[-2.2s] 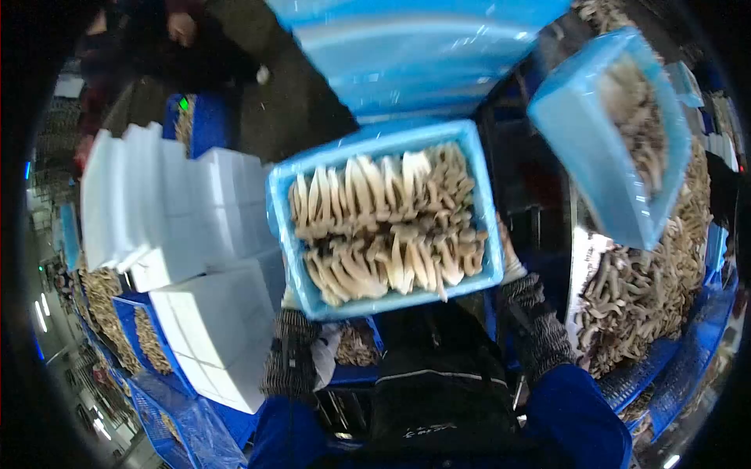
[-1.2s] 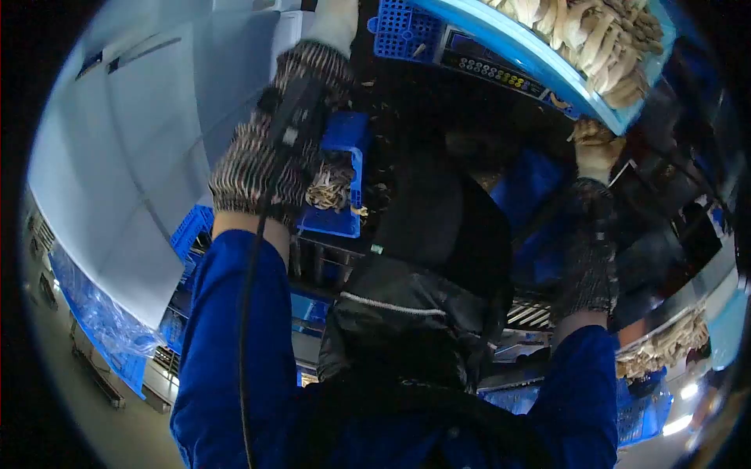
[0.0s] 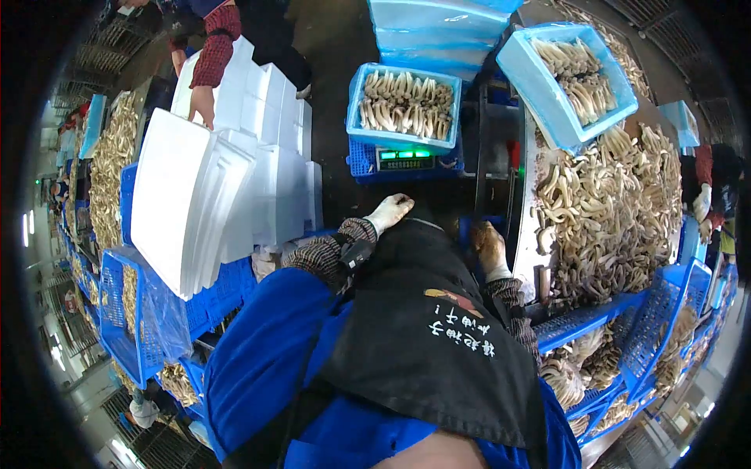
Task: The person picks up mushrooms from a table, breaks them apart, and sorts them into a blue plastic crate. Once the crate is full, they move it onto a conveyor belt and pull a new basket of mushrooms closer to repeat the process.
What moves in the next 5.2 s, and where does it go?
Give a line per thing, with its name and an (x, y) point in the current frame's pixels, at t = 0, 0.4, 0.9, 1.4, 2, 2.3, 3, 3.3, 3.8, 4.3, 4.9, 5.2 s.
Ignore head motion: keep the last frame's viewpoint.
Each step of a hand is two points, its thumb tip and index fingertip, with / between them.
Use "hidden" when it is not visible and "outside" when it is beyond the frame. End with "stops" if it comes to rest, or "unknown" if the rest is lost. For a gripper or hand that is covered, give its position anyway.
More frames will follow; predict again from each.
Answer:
small bunch of long mushrooms: hidden hidden hidden (380, 109) (400, 117) (457, 166) (536, 201) (625, 135) (596, 94) (608, 107) hidden hidden
left hand: (413, 202)/(410, 203) (424, 150)/(421, 152) (377, 101)/(374, 102) (395, 114)/(377, 113) (405, 132)/(397, 123) (449, 175)/(448, 167) (511, 216)/(514, 199) (525, 186)/(529, 175) (557, 69)/(558, 61) (599, 99)/(604, 83) (622, 147)/(626, 139) (647, 165)/(653, 152)
right hand: (478, 231)/(473, 227) (470, 226)/(468, 228) (455, 167)/(453, 166) (439, 107)/(440, 108) (423, 150)/(424, 147) (446, 176)/(451, 170) (520, 203)/(528, 195) (602, 135)/(614, 133) (595, 123)/(601, 109) (616, 199)/(624, 195) (591, 277)/(593, 277) (605, 315)/(608, 316)

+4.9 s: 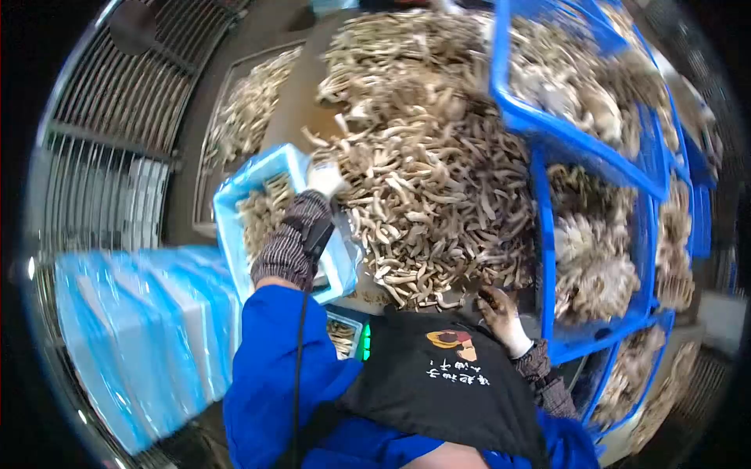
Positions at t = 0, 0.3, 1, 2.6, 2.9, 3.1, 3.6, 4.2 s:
large brown-capped mushroom cluster: hidden (570, 239) (570, 239) (607, 208) (604, 216) (625, 217) (605, 276) (447, 216)
left hand: (341, 184)/(332, 169) (355, 154)/(339, 132) (529, 262)/(542, 236) (614, 191)/(606, 203) (596, 202)/(595, 209) (620, 235)/(610, 219) (565, 298)/(571, 258) (447, 253)/(427, 209)
right hand: (480, 303)/(483, 288) (525, 301)/(530, 286) (643, 197)/(643, 194) (625, 190)/(625, 195) (632, 208)/(629, 217) (650, 238)/(650, 238) (641, 328)/(640, 294) (477, 246)/(468, 214)

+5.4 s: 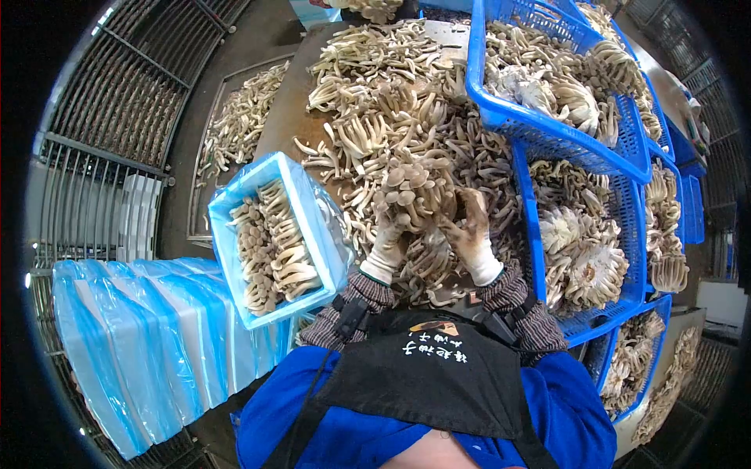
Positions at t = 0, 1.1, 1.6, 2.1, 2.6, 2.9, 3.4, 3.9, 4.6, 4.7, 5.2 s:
large brown-capped mushroom cluster: (415, 193) (411, 196) (408, 189) (402, 184) (394, 183) (409, 192) (386, 180) (367, 174) (371, 178) (365, 178) (371, 174)
small brown-capped mushroom clump: hidden hidden hidden (452, 203) (481, 203) stops
left hand: (401, 220)/(404, 190) (384, 207)/(395, 177) (418, 200)/(368, 165) (424, 202)/(377, 177) (372, 190)/(381, 180) (387, 196)/(400, 179) (389, 192)/(401, 182) (379, 185)/(369, 168) (368, 198)/(379, 176) (365, 193)/(378, 172) (372, 191)/(379, 171)
right hand: (443, 217)/(459, 192) (427, 213)/(442, 180) (410, 223)/(438, 182) (433, 212)/(443, 198) (465, 223)/(464, 213) (448, 211)/(460, 191) (429, 193)/(429, 181) (401, 196)/(406, 171) (406, 183)/(410, 164) (404, 196)/(415, 173) (403, 190)/(405, 176)

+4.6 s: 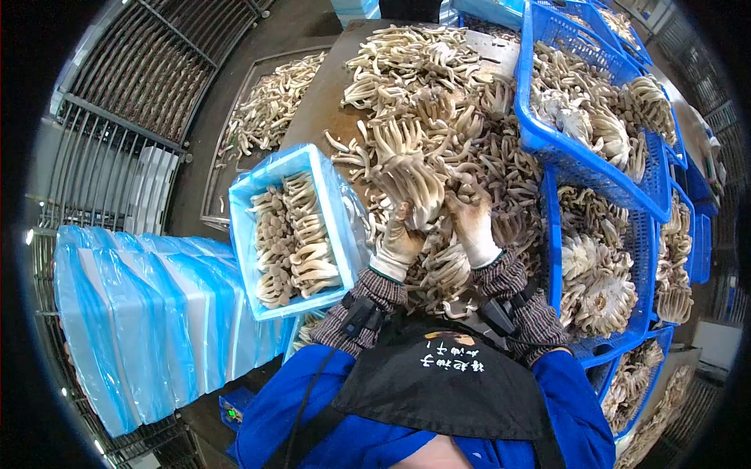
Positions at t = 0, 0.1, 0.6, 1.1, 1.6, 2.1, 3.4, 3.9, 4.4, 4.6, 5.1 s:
large brown-capped mushroom cluster: (410, 185) (404, 185) (410, 181) (422, 185) (426, 181) (409, 182) (403, 188) (404, 187) (407, 190) (421, 186) (408, 193)
handful of brown-capped mushrooms: hidden hidden hidden hidden hidden hidden (435, 223) (446, 230) (466, 216) (458, 207) (443, 217)
left hand: (406, 205)/(417, 184) (403, 200)/(416, 180) (411, 199)/(417, 178) (409, 200)/(420, 184) (420, 207)/(423, 170) (404, 189)/(420, 167) (404, 199)/(407, 179) (394, 197)/(409, 196) (383, 198)/(404, 175) (402, 199)/(419, 175) (407, 206)/(402, 180)
right hand: (445, 195)/(451, 177) (440, 207)/(452, 185) (441, 202)/(444, 188) (443, 213)/(443, 191) (448, 210)/(445, 180) (434, 216)/(457, 177) (427, 226)/(428, 201) (434, 234)/(436, 214) (469, 207)/(451, 197) (441, 210)/(443, 188) (432, 225)/(439, 196)

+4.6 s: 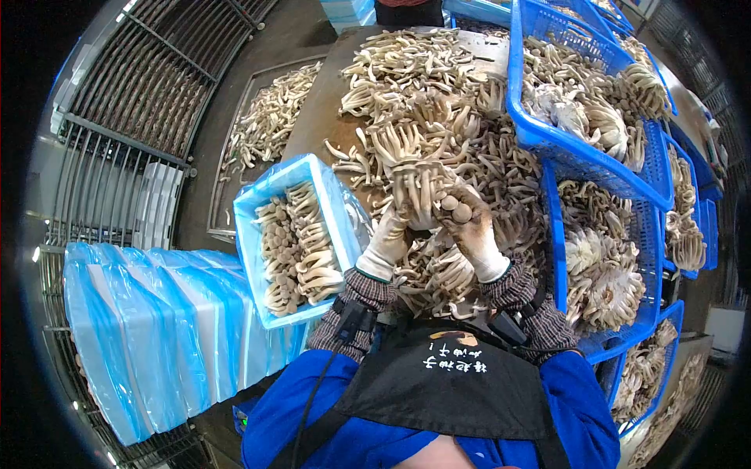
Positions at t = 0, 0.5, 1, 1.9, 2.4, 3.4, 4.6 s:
large brown-capped mushroom cluster: (418, 190) (407, 198) (415, 220) (295, 266) (257, 293) (254, 210) (265, 207)
medium mushroom clump: (449, 272) (449, 272) (449, 272) (449, 272) (432, 254) (401, 225) (436, 249)
handful of brown-capped mushrooms: (455, 209) (442, 219) (435, 220) (301, 257) (284, 198) (300, 195) (300, 195)
left hand: (399, 204)/(416, 179) (405, 210)/(400, 185) (413, 241)/(403, 206) (302, 280)/(290, 257) (246, 291)/(244, 281) (256, 220)/(255, 197) (446, 266)/(438, 242)
right hand: (438, 213)/(440, 190) (432, 227)/(437, 198) (424, 258)/(417, 208) (300, 284)/(292, 264) (283, 218)/(280, 200) (399, 231)/(393, 210) (448, 273)/(459, 237)

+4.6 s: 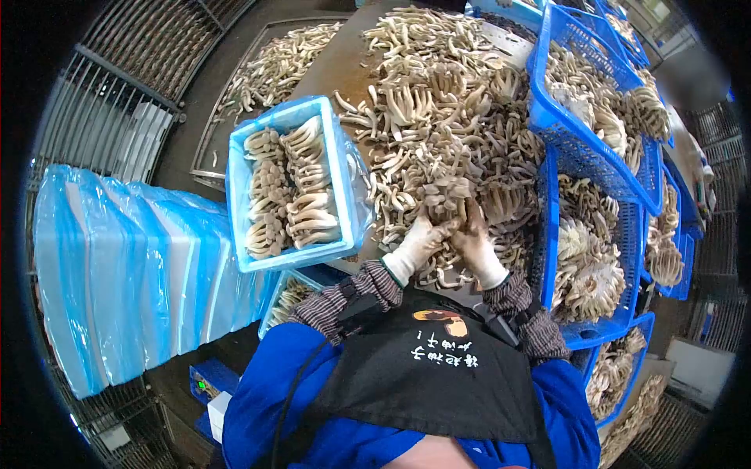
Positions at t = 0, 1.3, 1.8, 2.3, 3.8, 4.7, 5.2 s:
medium mushroom clump: (447, 199) (448, 195) (454, 191) (455, 189) (292, 157) (303, 178) (305, 170)
left hand: (453, 219)/(444, 199) (424, 206)/(426, 182) (427, 201)/(422, 169) (410, 199)/(404, 192) (401, 204)/(410, 198) (413, 215)/(427, 210) (406, 222)/(418, 216)
right hand: (452, 228)/(464, 198) (460, 194)/(445, 169) (437, 206)/(442, 182) (461, 186)/(453, 178) (311, 164)/(292, 149) (300, 178)/(294, 167) (302, 205)/(294, 193)

